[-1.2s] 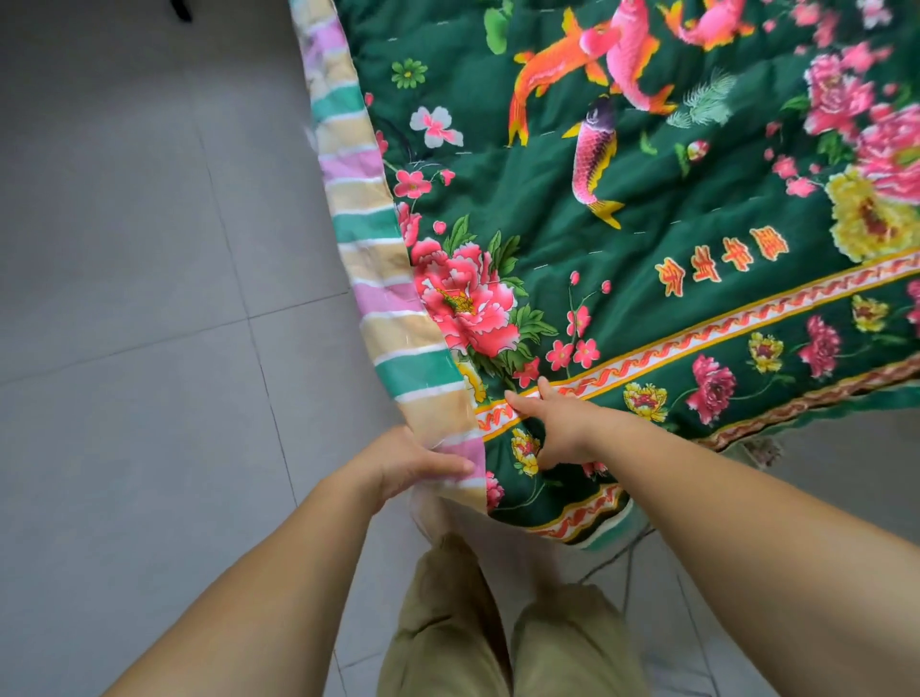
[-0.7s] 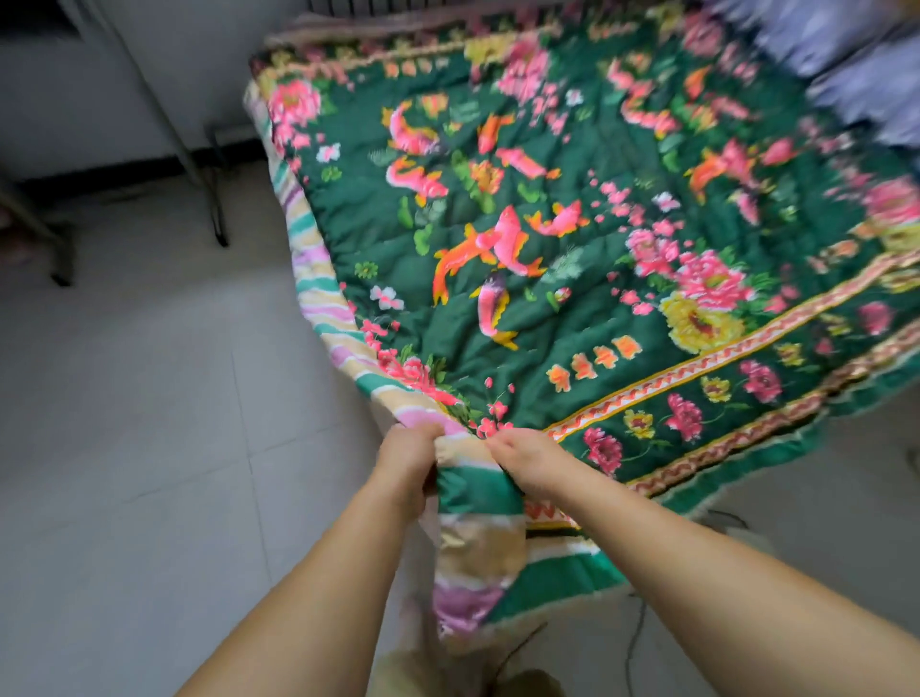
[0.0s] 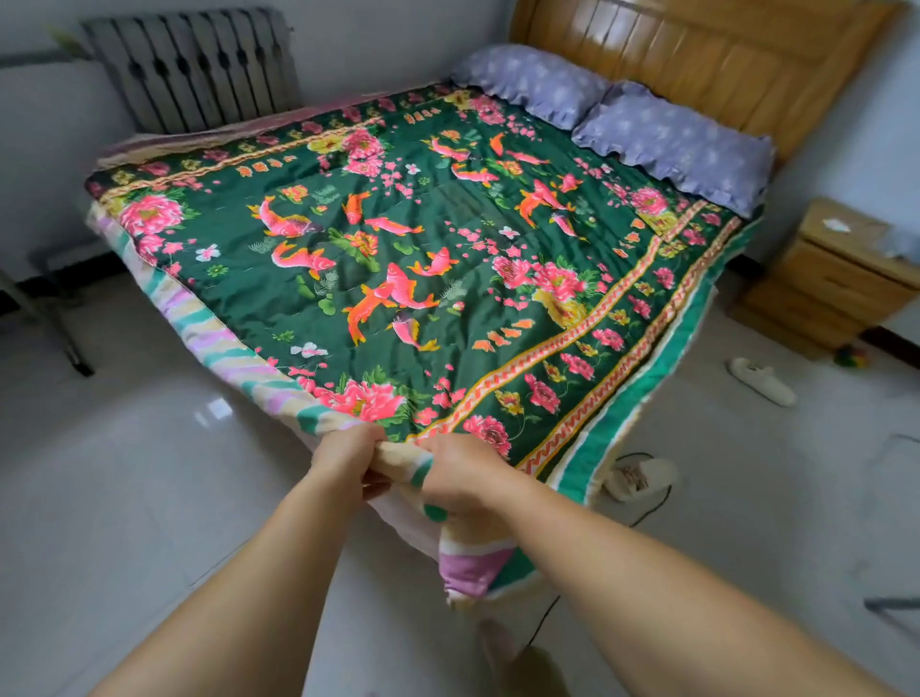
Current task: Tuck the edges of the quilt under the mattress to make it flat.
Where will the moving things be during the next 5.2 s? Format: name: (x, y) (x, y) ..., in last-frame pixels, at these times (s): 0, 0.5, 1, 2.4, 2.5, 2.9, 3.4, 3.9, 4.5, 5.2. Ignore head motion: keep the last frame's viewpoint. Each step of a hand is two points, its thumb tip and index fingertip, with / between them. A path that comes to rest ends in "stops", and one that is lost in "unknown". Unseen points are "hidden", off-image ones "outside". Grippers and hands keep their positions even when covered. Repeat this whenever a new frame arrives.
green floral koi quilt: (431, 251) (418, 267) (415, 275) (418, 267) (418, 267) (418, 267) (418, 267) (345, 289) (343, 240) (317, 205)
left hand: (386, 441)/(383, 442) (284, 493)/(277, 471) (227, 533)/(227, 507) (152, 504)/(153, 492) (146, 479)/(148, 475) (113, 376)/(114, 371) (144, 309)/(143, 307) (174, 286)/(178, 299) (147, 205)/(145, 206) (75, 177)/(78, 183)
right hand: (433, 493)/(414, 467) (391, 559)/(375, 536) (345, 601)/(335, 588) (312, 502)/(311, 493) (309, 485)/(308, 480) (246, 404)/(246, 411) (202, 309)/(223, 306) (226, 312)/(239, 293) (146, 296)/(192, 256) (113, 253)/(119, 248)

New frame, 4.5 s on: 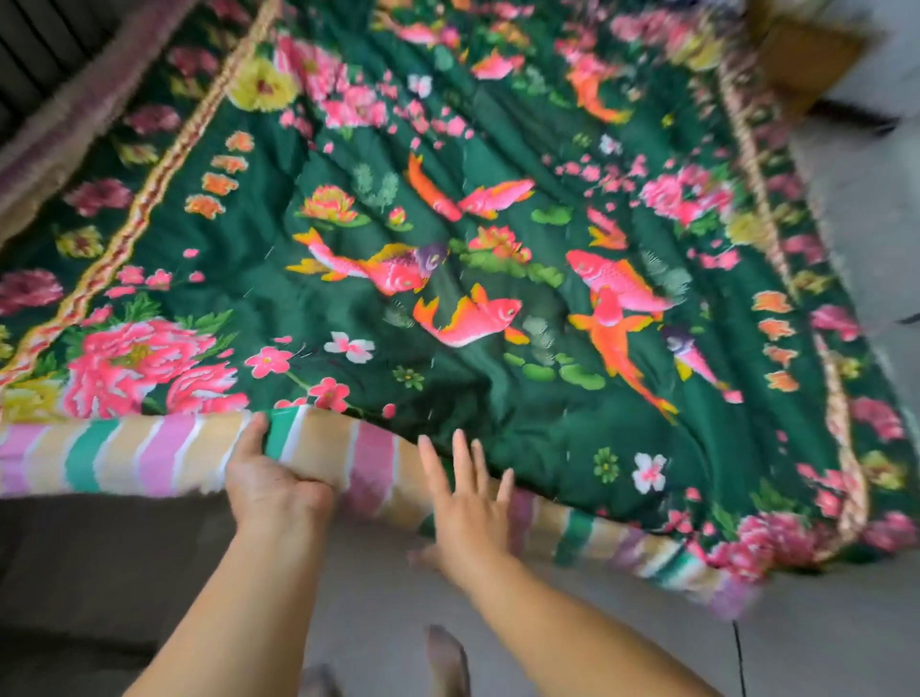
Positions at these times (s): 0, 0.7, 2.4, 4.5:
green floral koi quilt: (489, 251) (439, 217) (333, 237) (266, 201)
left hand: (273, 402)/(282, 407) (68, 460)/(69, 464) outside/(22, 437) outside
right hand: (419, 548)/(427, 432) (347, 542)/(331, 521) (77, 332)/(152, 292) outside

